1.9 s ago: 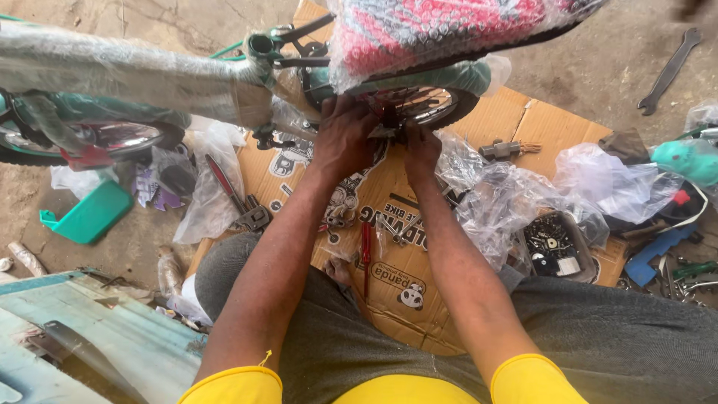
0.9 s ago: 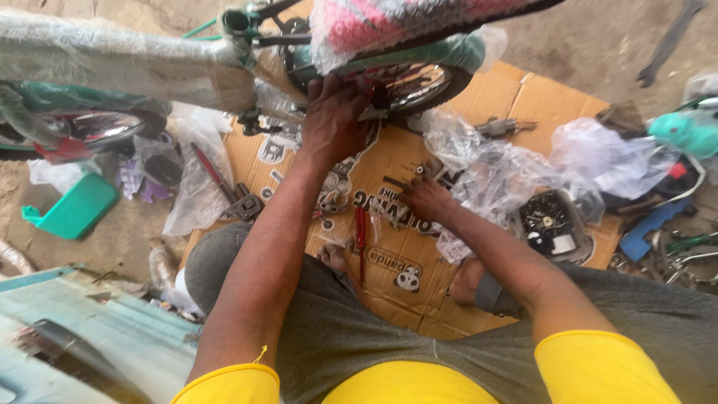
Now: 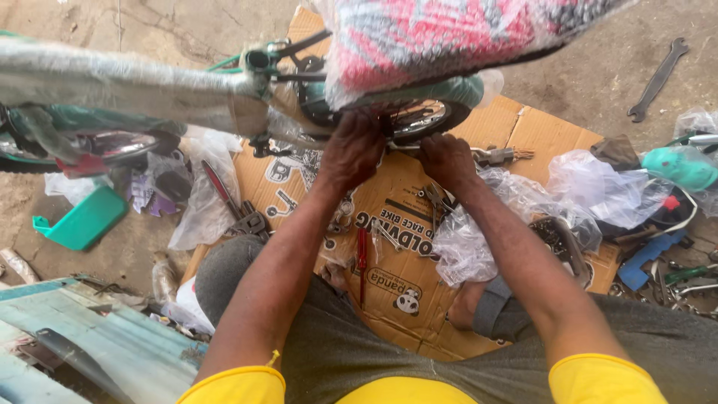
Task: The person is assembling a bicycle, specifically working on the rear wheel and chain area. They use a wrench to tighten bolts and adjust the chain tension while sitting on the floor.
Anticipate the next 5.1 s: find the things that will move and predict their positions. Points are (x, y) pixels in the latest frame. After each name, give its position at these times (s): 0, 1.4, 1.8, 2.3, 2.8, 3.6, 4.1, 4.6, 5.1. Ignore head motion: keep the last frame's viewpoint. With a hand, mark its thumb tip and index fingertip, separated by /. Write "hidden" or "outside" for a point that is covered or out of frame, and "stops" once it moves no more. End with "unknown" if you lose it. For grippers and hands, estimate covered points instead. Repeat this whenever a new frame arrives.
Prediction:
teal bicycle wrapped in plastic: (267, 99) (262, 103) (259, 118) (259, 101) (260, 114) (266, 117) (263, 114) (255, 121) (259, 115)
slim silver wrench: (408, 147) (413, 148) (417, 159) (414, 149) (414, 152) (417, 145) (423, 149) (420, 158) (402, 186)
left hand: (374, 135)/(373, 129) (376, 138)/(379, 121) (387, 158)/(374, 156) (377, 144)/(374, 134) (376, 141)/(371, 146) (383, 154)/(386, 147) (407, 158)/(412, 155) (410, 137)/(414, 116) (409, 137)/(409, 127)
right hand: (416, 152)/(426, 150) (426, 150)/(430, 149) (431, 162)/(446, 163) (427, 152)/(435, 152) (429, 152)/(438, 152) (427, 149)/(440, 151) (431, 153)/(431, 153) (425, 170)/(427, 168) (460, 204)/(458, 189)

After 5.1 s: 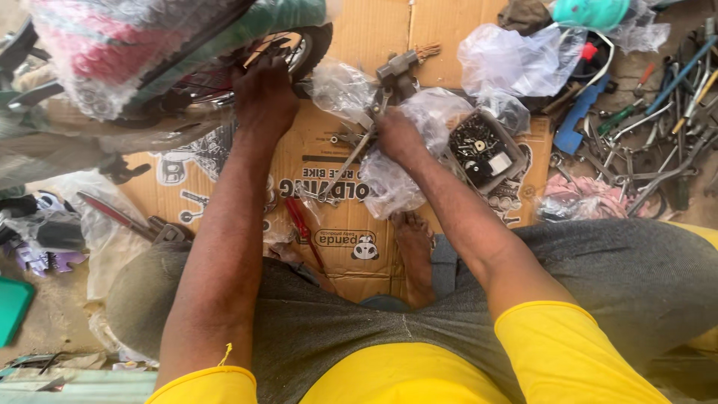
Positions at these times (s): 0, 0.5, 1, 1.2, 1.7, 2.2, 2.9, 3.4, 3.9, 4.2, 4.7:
teal bicycle wrapped in plastic: (79, 121) (58, 131) (46, 142) (48, 142) (49, 140) (47, 145) (64, 136) (59, 132) stops
crumpled clear plastic bag: (402, 163) (422, 102) outside stops
metal pliers: (376, 118) (376, 118) (376, 118) (376, 118) (354, 100) (353, 102) (353, 102) (346, 118) (343, 109) (320, 99) (322, 91)
large flat open-end spanner: hidden hidden hidden hidden (336, 141) (308, 151) stops
small metal axle bracket: hidden hidden hidden hidden hidden hidden hidden hidden (365, 125) (335, 123) (302, 107)
left hand: (286, 78)/(283, 66) (290, 75)/(282, 52) (294, 55)/(274, 43) (294, 53)/(272, 41) (280, 64)/(263, 60) (278, 129)/(272, 110) (241, 133)/(246, 120) (240, 140)/(248, 124) (271, 140)/(275, 128) (325, 141)/(310, 127) (299, 129)/(307, 119)

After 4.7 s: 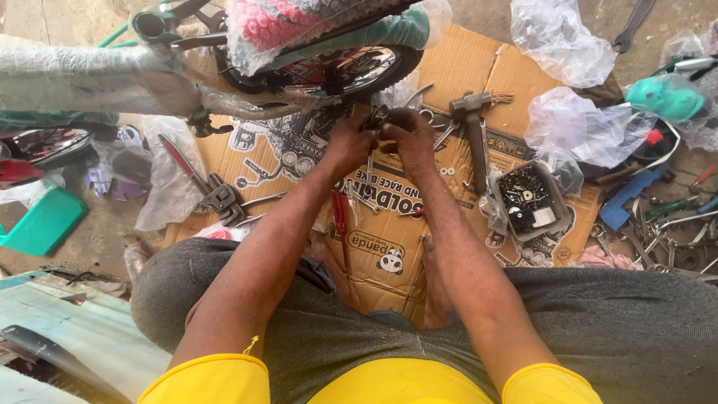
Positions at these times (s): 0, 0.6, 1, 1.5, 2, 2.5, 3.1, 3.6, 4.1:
small metal axle bracket: (379, 117) (383, 112) (411, 115) (391, 110) (351, 116) (341, 106) (346, 124) (340, 107) (339, 107)
left hand: (371, 134)/(379, 128) (380, 127)/(388, 118) (382, 123)/(394, 115) (357, 129)/(361, 119) (313, 114)/(308, 94) (315, 115)/(312, 104) (325, 121)/(319, 102) (328, 118)/(320, 101) (331, 116)/(320, 100)
right hand: (384, 128)/(389, 112) (386, 121)/(389, 114) (426, 105)/(428, 92) (403, 107)/(397, 97) (356, 104)/(357, 106) (350, 96)/(353, 100) (354, 120)/(353, 111) (336, 114)/(342, 108) (342, 104)/(343, 98)

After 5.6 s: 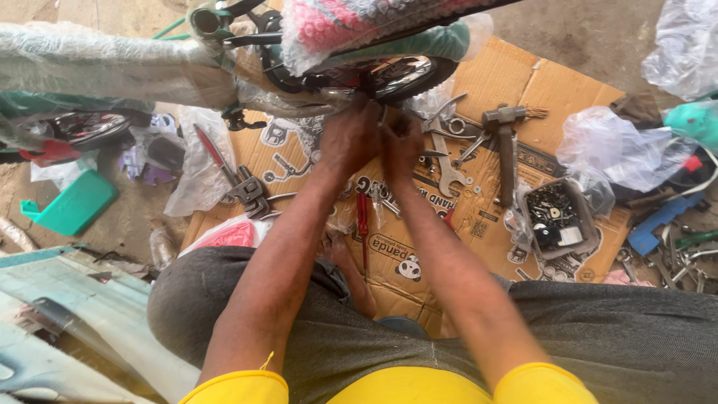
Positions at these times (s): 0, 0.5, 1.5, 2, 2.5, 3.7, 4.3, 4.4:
small metal axle bracket: (384, 114) (598, 130) hidden hidden hidden hidden hidden hidden
black training wheel with red hub: (691, 166) (691, 166) (688, 190) (578, 145) (429, 195) (376, 153) stops
left hand: (382, 124)/(377, 112) (592, 131)/(604, 117) (566, 178)/(565, 169) (530, 105)/(560, 123) (426, 171)/(425, 168) (358, 114)/(352, 105) (362, 111)/(356, 100) (364, 111)/(357, 99)
right hand: (383, 119)/(395, 112) (588, 140)/(599, 120) outside (607, 139)/(611, 104) (420, 162)/(416, 164) (373, 110)/(373, 95) (395, 92)/(394, 88) (396, 93)/(395, 90)

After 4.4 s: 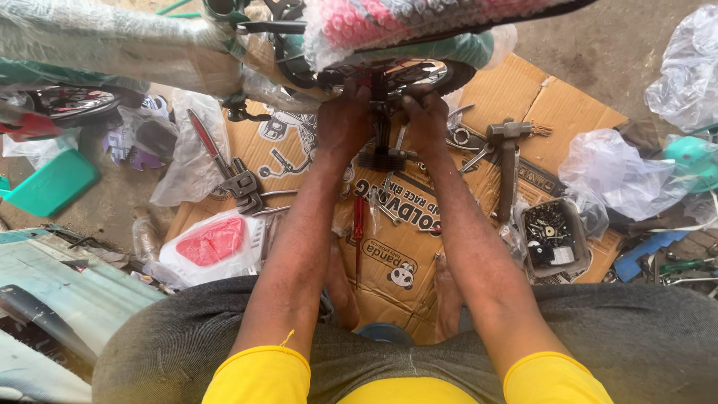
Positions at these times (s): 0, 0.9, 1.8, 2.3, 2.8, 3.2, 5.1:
metal pliers: (458, 119) (458, 119) (458, 119) (458, 119) (458, 119) (458, 119) (509, 72)
left hand: (371, 112)/(364, 99) (373, 108)/(370, 96) (381, 109)/(377, 102) (386, 86)/(380, 81) (373, 66)/(359, 31) (391, 47)/(373, 44) outside
right hand: (405, 96)/(403, 93) (407, 101)/(406, 92) (428, 57)/(429, 58) (498, 2)/outside outside outside (491, 100)/(499, 89)

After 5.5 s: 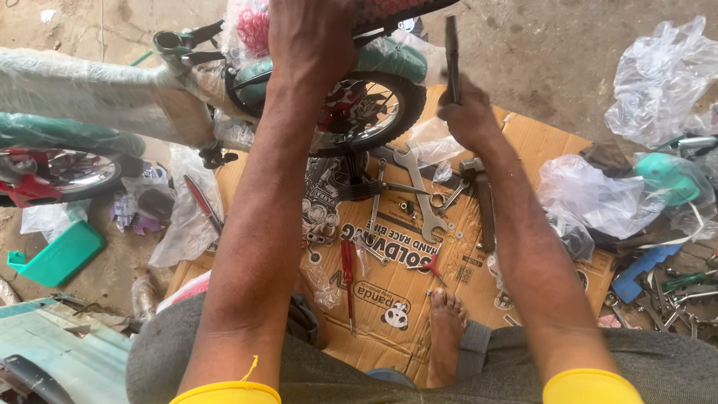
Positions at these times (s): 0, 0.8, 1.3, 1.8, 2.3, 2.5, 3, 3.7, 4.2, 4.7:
teal bicycle wrapped in plastic: (204, 99) (206, 105) (206, 103) (211, 108) (215, 114) stops
metal pliers: (452, 62) (421, 57) (421, 59) (423, 78) (426, 90) (426, 94) (426, 95) hidden hidden hidden
left hand: (331, 28)/(339, 15) (331, 29)/outside (331, 24)/outside (341, 12)/outside (353, 17)/outside (349, 20)/outside (355, 20)/outside (362, 78)/(357, 65) (324, 132)/(314, 100) (315, 117)/(317, 94)
right hand: (446, 110)/(445, 74) (438, 71)/(420, 25) (424, 65)/(418, 39) (431, 96)/(432, 76) (439, 129)/(442, 108) (442, 134)/(446, 116) (433, 138)/(439, 112) (428, 64)/(414, 67) (425, 63)/(404, 67) (424, 54)/(403, 62)

